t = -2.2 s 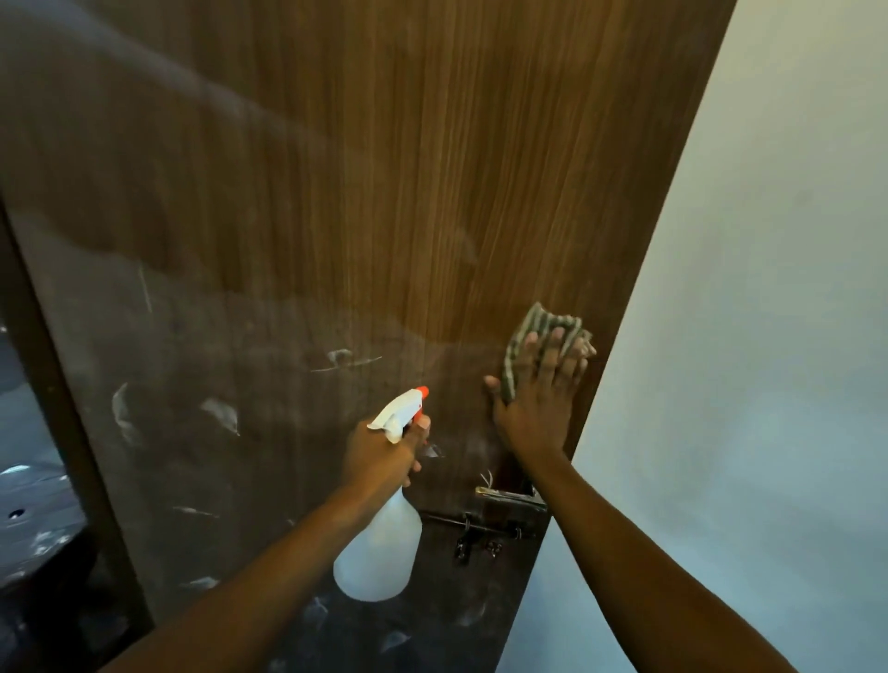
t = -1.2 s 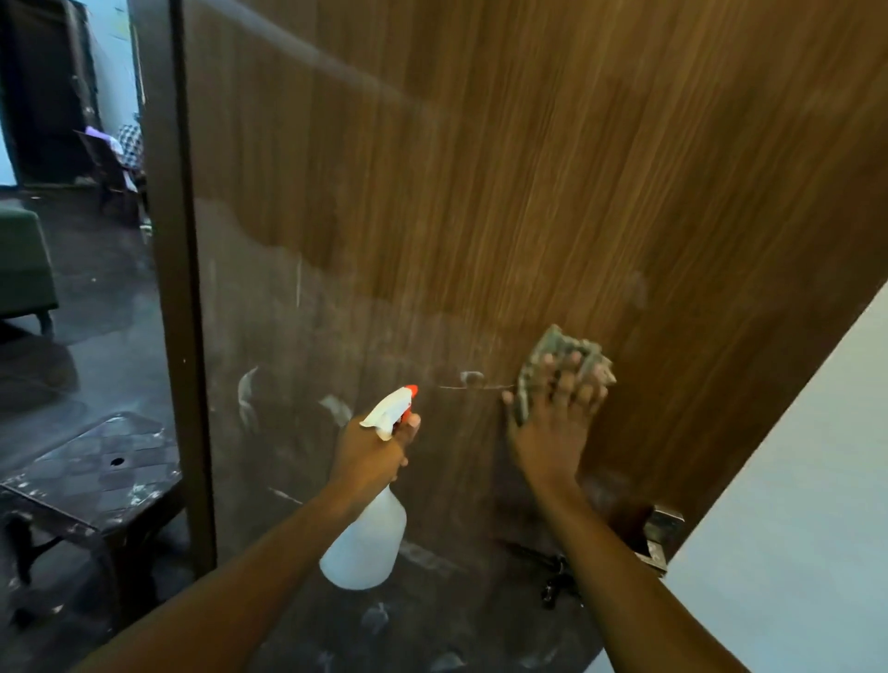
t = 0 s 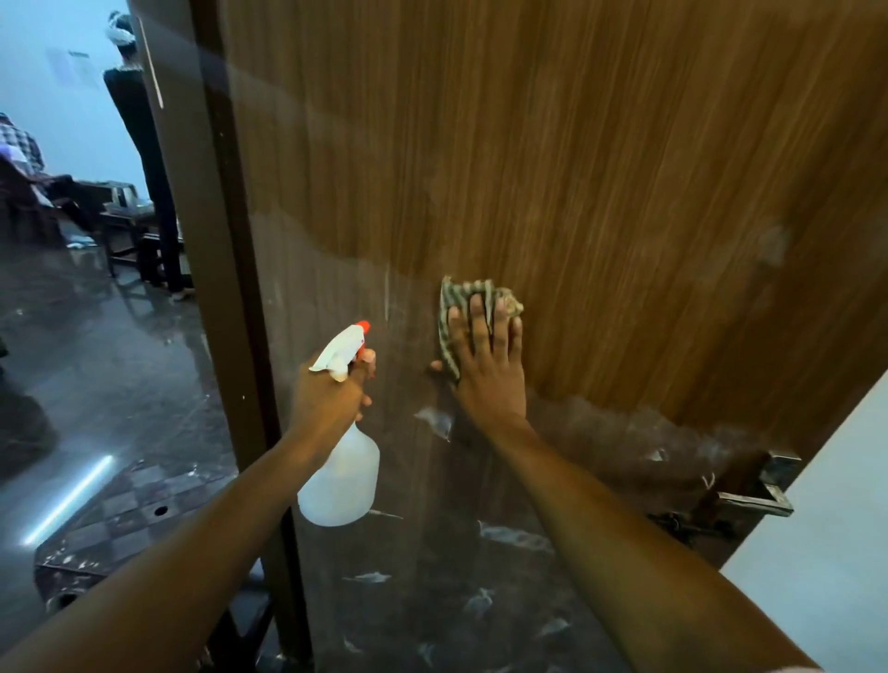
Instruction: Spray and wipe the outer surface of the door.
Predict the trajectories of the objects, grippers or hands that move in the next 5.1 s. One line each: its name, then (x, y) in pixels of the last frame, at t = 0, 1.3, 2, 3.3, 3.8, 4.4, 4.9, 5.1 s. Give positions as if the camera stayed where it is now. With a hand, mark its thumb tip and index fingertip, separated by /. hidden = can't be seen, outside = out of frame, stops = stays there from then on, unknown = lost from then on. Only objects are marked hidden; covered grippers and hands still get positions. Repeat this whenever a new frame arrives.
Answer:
white spray bottle with orange nozzle: (341, 444) (223, 453) (203, 484) (320, 499) (371, 500) (451, 497) (505, 493) (538, 497)
striped cleaning cloth: (476, 315) (367, 318) (356, 356) (457, 372) (568, 395) (645, 396) (741, 416) (715, 438)
left hand: (366, 354)/(367, 350) (245, 356)/(243, 341) (222, 390)/(218, 377) (359, 413)/(356, 405) (409, 417)/(411, 412) (491, 422)/(486, 422) (553, 421)/(541, 420) (606, 421)/(585, 425)
right hand: (438, 359)/(461, 304) (364, 352)/(353, 305) (352, 393)/(340, 349) (411, 397)/(452, 360) (514, 389)/(576, 390) (593, 385)/(650, 393) (696, 392)/(751, 412) (677, 413)/(726, 432)

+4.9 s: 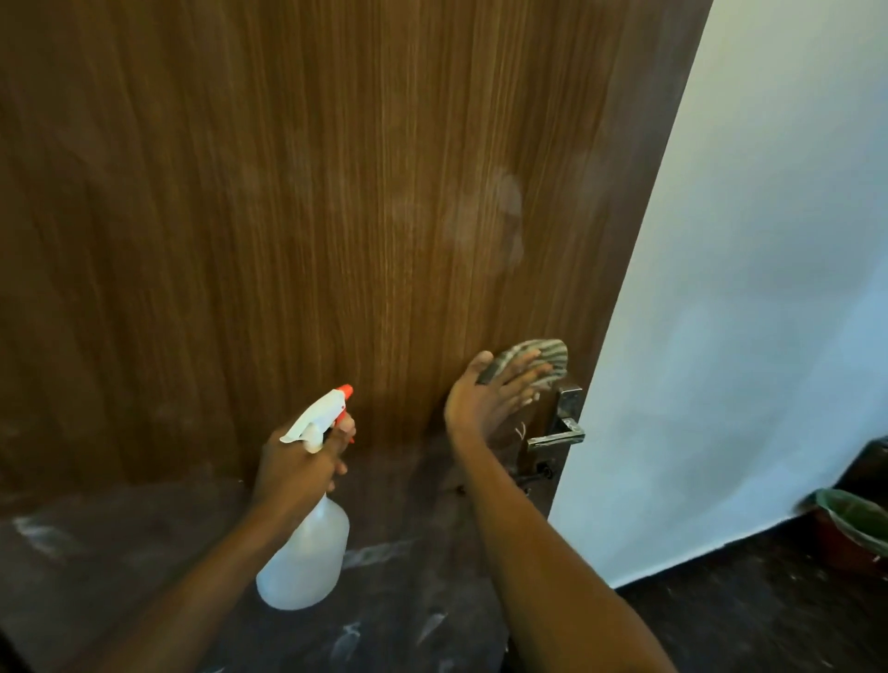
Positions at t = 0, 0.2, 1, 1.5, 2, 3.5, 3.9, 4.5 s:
white spray bottle with orange nozzle: (308, 523) (341, 514) (455, 492) (480, 525) (526, 529) (568, 556) (564, 564) (559, 576)
striped cleaning cloth: (529, 364) (515, 390) (564, 365) (574, 372) (587, 391) (573, 392) (569, 405) (586, 416)
left hand: (350, 420)/(342, 422) (400, 403)/(388, 413) (516, 391)/(490, 405) (518, 426)/(502, 427) (552, 425)/(540, 414) (599, 439)/(542, 455) unknown
right hand: (488, 351)/(536, 358) (478, 376)/(523, 382) (529, 357)/(566, 356) (534, 391)/(577, 363) (584, 421)/(588, 376) (582, 432)/(571, 398) (581, 445)/(566, 411) (586, 438)/(576, 418)

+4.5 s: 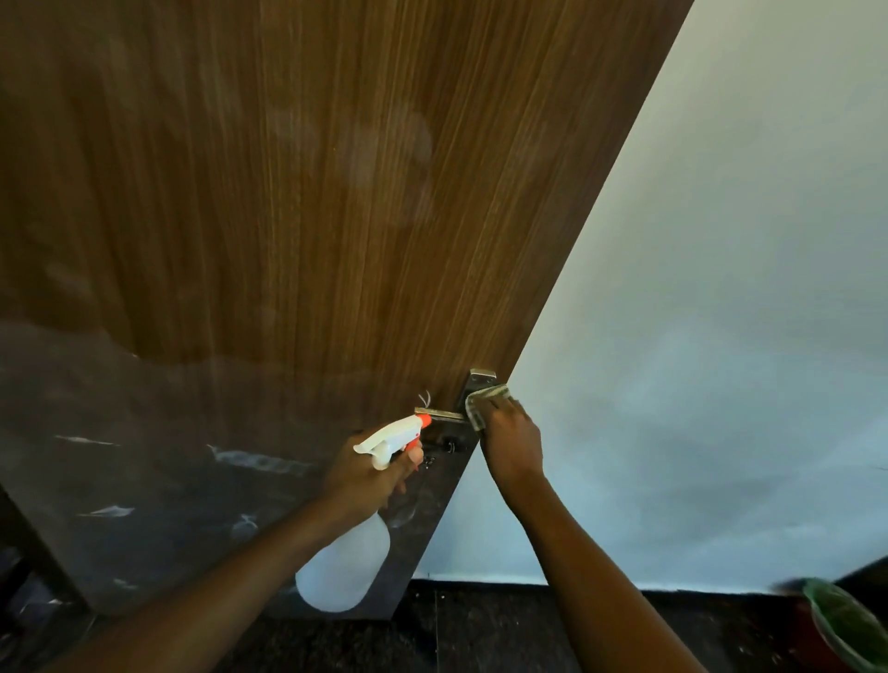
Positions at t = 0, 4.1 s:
white spray bottle with orange nozzle: (350, 536) (410, 588)
striped cleaning cloth: (487, 405) (494, 423)
left hand: (412, 442)/(403, 435) (446, 506)/(416, 490)
right hand: (477, 426)/(477, 404) (488, 422)/(497, 409)

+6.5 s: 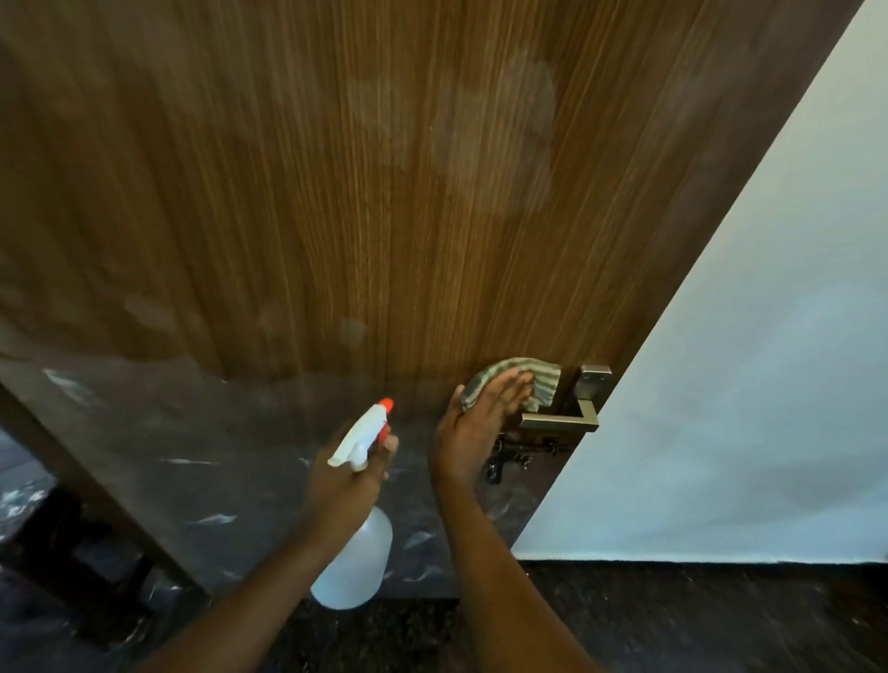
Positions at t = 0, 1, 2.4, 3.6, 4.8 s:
white spray bottle with orange nozzle: (355, 529) (331, 531) (164, 521) outside outside
striped cleaning cloth: (513, 383) (424, 408) (356, 367) (107, 395) (106, 439)
left hand: (398, 431)/(390, 421) (346, 437)/(344, 420) (163, 448)/(160, 437) outside/(2, 427) outside
right hand: (465, 386)/(523, 371) (432, 454)/(403, 419) (331, 392)/(330, 361) (141, 425)/(81, 392) (141, 452)/(82, 438)

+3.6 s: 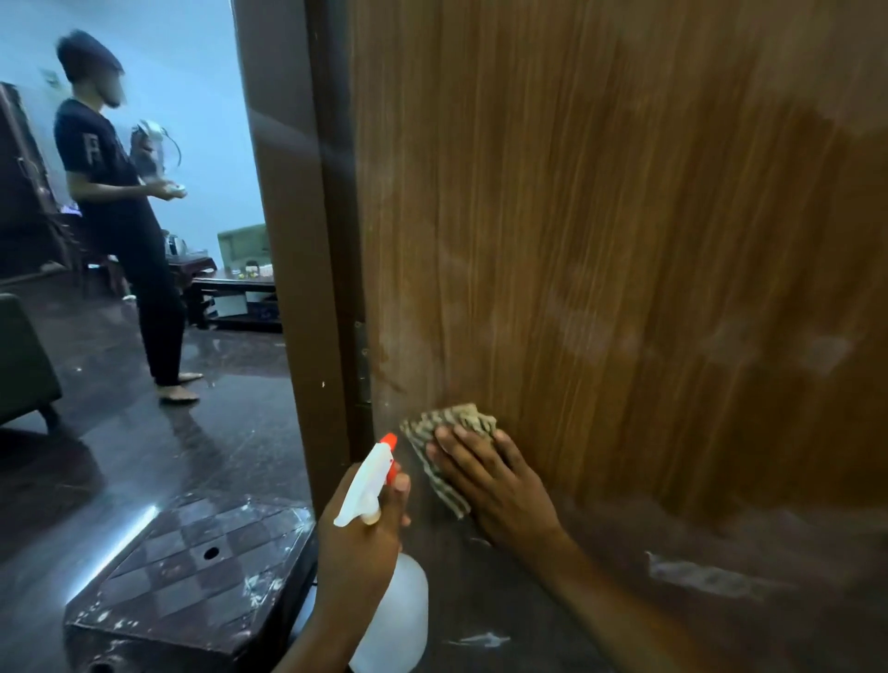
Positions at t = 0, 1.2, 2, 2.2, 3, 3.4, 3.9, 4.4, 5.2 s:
white spray bottle with orange nozzle: (380, 583) (356, 626) outside outside outside outside outside outside outside
striped cleaning cloth: (448, 447) (429, 503) (427, 481) (515, 514) (556, 486) (701, 502) (775, 510) (867, 515) (858, 576)
left hand: (398, 478)/(393, 466) (371, 523)/(368, 513) (431, 600)/(417, 565) (452, 616)/(428, 573) (565, 625)/(541, 584) (600, 613)/(588, 585) (636, 597)/(609, 555) (692, 622)/(665, 576) (798, 631)/(758, 583)
right hand: (465, 488)/(441, 437) (454, 525)/(416, 497) (415, 518)/(412, 480) (503, 540)/(505, 509) (534, 518)/(542, 481) (652, 520)/(687, 486) (715, 521)/(765, 495) (789, 527)/(858, 496) (801, 596)/(851, 561)

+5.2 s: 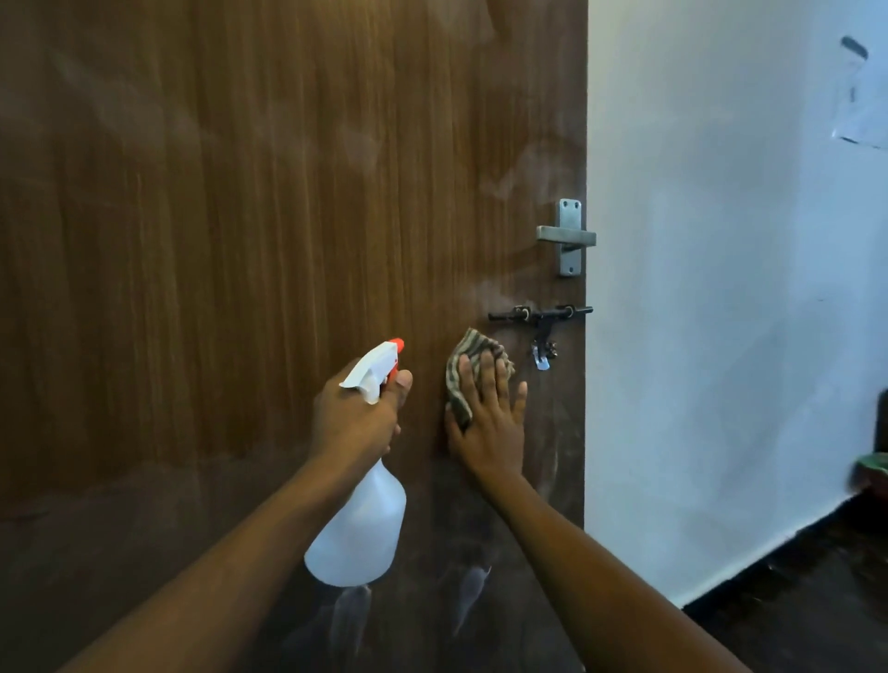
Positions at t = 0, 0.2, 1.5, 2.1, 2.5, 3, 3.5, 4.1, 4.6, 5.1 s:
white spray bottle with orange nozzle: (359, 494) (403, 488) (460, 472) (490, 480) (522, 482) (549, 474) (553, 506) (533, 522) (542, 564) (511, 568)
striped cleaning cloth: (477, 368) (507, 344) (513, 384) (536, 413) (580, 340) (601, 316) (588, 377) (583, 345) (583, 436) (563, 411)
left hand: (403, 367)/(383, 361) (441, 367)/(417, 368) (489, 357)/(464, 357) (518, 368)/(492, 367) (548, 375)/(521, 373) (586, 370)/(546, 368) (582, 406)/(550, 399) (559, 421)/(533, 417) (566, 457)/(535, 461) (528, 461)/(509, 456)
right hand: (452, 408)/(471, 361) (469, 360)/(506, 330) (488, 429)/(509, 375) (518, 444)/(531, 406) (567, 359)/(585, 317) (588, 330)/(607, 305) (574, 414)/(585, 368) (569, 383)/(565, 334) (569, 478)/(574, 424) (531, 447)/(554, 399)

